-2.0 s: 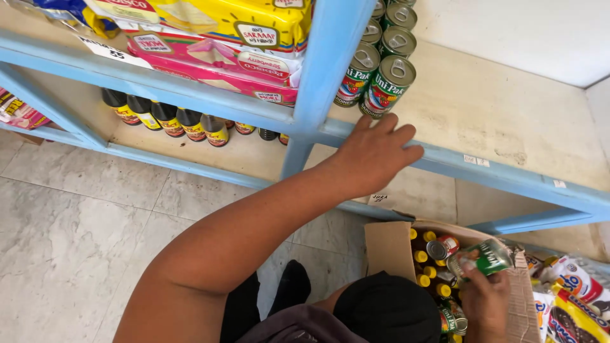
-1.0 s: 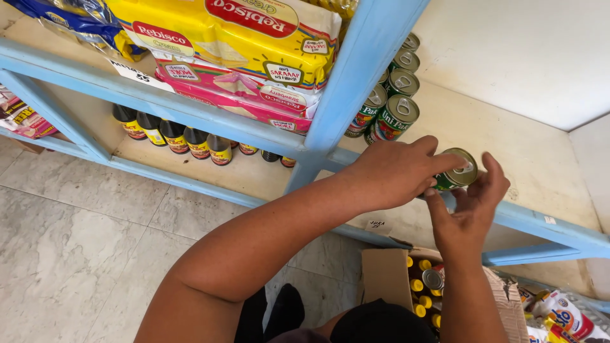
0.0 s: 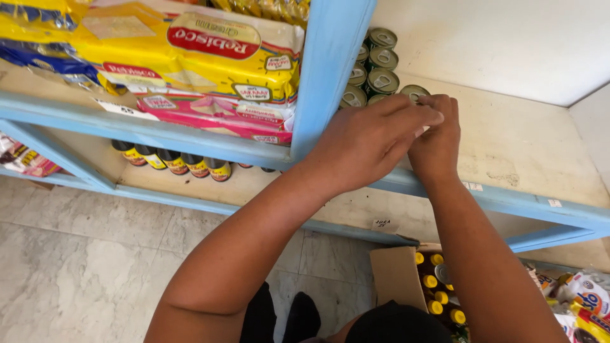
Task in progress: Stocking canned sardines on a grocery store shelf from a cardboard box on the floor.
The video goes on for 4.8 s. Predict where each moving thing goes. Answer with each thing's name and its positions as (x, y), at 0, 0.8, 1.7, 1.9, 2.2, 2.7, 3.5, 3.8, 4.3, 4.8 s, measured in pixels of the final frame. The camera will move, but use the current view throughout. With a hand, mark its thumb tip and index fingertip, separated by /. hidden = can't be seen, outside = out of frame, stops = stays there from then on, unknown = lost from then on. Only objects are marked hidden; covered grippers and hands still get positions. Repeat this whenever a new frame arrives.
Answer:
green Uni-Pak sardine can: (414, 97) (407, 51) (412, 58) stops
green Uni-Pak sardine can: hidden hidden hidden hidden hidden (494, 332) (427, 120) (415, 110) (428, 118) (422, 118)
left hand: (415, 135)/(435, 115) (404, 100)/(424, 85) (390, 140)/(400, 134) (421, 151)/(436, 148) (452, 189)/(472, 187) (429, 178)/(445, 171) (405, 142)/(426, 120) (408, 146)/(432, 117) (420, 147)/(443, 124) (403, 143)/(426, 119)
right hand: (409, 119)/(422, 106) (395, 74)/(415, 47) (543, 316)/(556, 311) outside (459, 332)/(486, 325) (475, 326)/(515, 324) (418, 137)/(448, 103) (412, 139)/(437, 96) (412, 143)/(426, 147) (407, 141)/(415, 148)

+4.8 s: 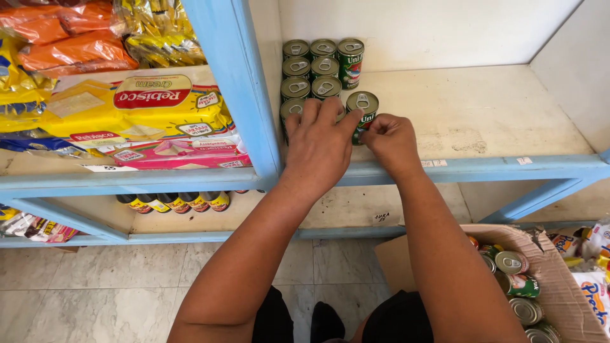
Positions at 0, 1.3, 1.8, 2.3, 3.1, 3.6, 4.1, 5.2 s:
green Uni-Pak sardine can: (361, 112) (359, 98) (360, 79) stops
green Uni-Pak sardine can: hidden hidden hidden hidden hidden hidden (495, 255) (324, 224)
left hand: (346, 139)/(360, 114) (348, 134)/(353, 103) (350, 134)/(360, 103) (351, 124)/(361, 98) (381, 166)/(402, 152) (382, 181)/(400, 163) (367, 169)/(386, 154) (370, 182)/(396, 156)
right hand: (363, 135)/(371, 139) (356, 127)/(370, 113) (358, 104)/(368, 99) (376, 91)/(391, 77) (553, 338)/(567, 320) (480, 266)/(483, 247) (488, 262)/(498, 246) (392, 215)/(417, 155)

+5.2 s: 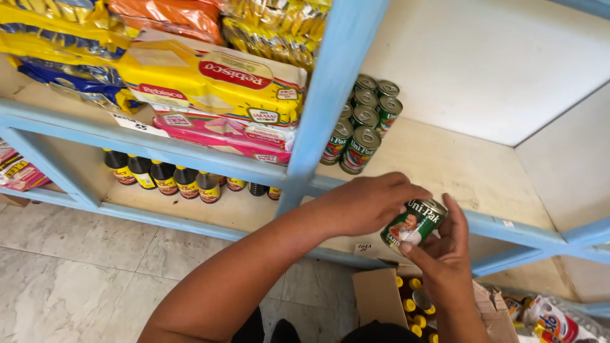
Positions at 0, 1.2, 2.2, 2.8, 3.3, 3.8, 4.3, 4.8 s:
green Uni-Pak sardine can: (414, 225) (388, 136) (394, 132) stops
green Uni-Pak sardine can: (485, 327) (485, 327) (485, 327) (479, 325) (484, 342) (481, 266) (458, 240) (451, 239)
left hand: (400, 210)/(431, 193) (392, 237)/(411, 238) (399, 223)/(412, 220) (395, 225)/(403, 224) (390, 226)/(400, 227) (408, 243)/(432, 233) (412, 252)/(448, 215) (415, 254)/(452, 215)
right hand: (409, 245)/(441, 198) (383, 154)/(401, 124) (478, 212)/(489, 190) outside/(493, 333) (484, 342)/(507, 331) (530, 281)/(481, 260) (494, 256)/(452, 229) (468, 253)/(440, 233)

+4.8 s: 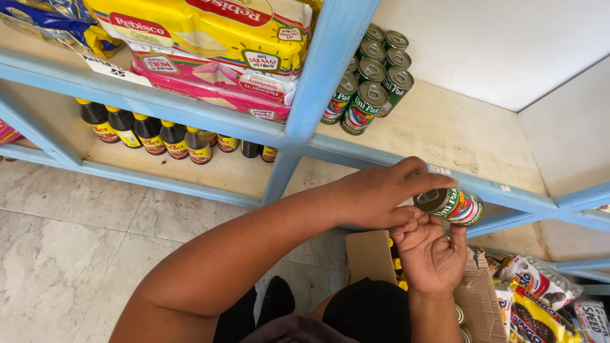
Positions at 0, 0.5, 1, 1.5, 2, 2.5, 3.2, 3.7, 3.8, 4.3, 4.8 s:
green Uni-Pak sardine can: (449, 205) (421, 216) (406, 227) (413, 162) (393, 113) (388, 111) (398, 112) stops
left hand: (411, 219)/(454, 180) (405, 222)/(441, 192) (398, 227)/(437, 200) (394, 176)/(420, 150) (377, 166)/(400, 145) (378, 168)/(392, 163) (368, 180)/(385, 174) (369, 181)/(380, 178) (365, 181)/(379, 178) (362, 183)/(376, 180) (360, 184)/(373, 181)
right hand: (462, 219)/(436, 199) (435, 227)/(423, 204) (409, 245)/(415, 204) (386, 180)/(424, 146) (381, 133)/(411, 99) (375, 131)/(402, 101) (381, 127)/(413, 90) (378, 132)/(390, 109) (378, 134)/(388, 114) (390, 127)/(406, 103) (394, 123)/(411, 100)

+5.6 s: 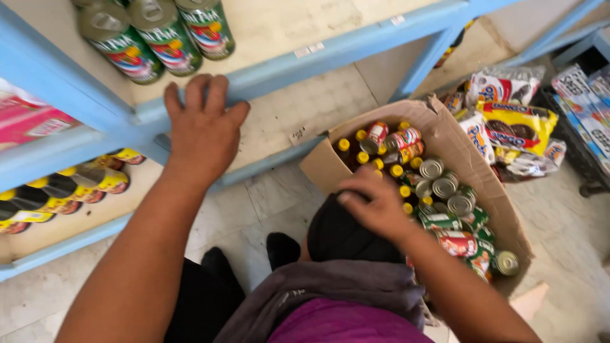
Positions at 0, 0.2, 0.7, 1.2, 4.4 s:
left hand: (234, 126)/(242, 111) (228, 122)/(233, 112) (218, 133)/(225, 126) (231, 174)/(242, 158) (247, 237)/(263, 226)
right hand: (348, 195)/(347, 186) (451, 172)/(457, 156) (440, 219)/(440, 215) (434, 223)/(443, 212) outside

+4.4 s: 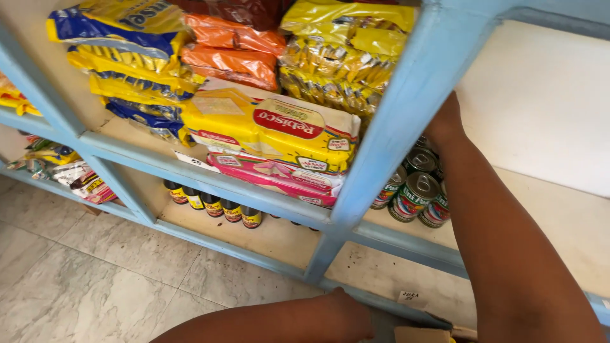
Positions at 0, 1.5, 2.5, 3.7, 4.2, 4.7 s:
green Uni-Pak sardine can: hidden outside outside (435, 239) (427, 228) (427, 228)
left hand: outside (384, 340)/(396, 332) (407, 332)/(420, 337) (404, 260)/(437, 232) (399, 256)/(426, 225) (399, 256)/(425, 223)
right hand: (411, 103)/(427, 83) outside outside (412, 263)/(454, 236) (404, 249)/(446, 216) (403, 248)/(444, 219)

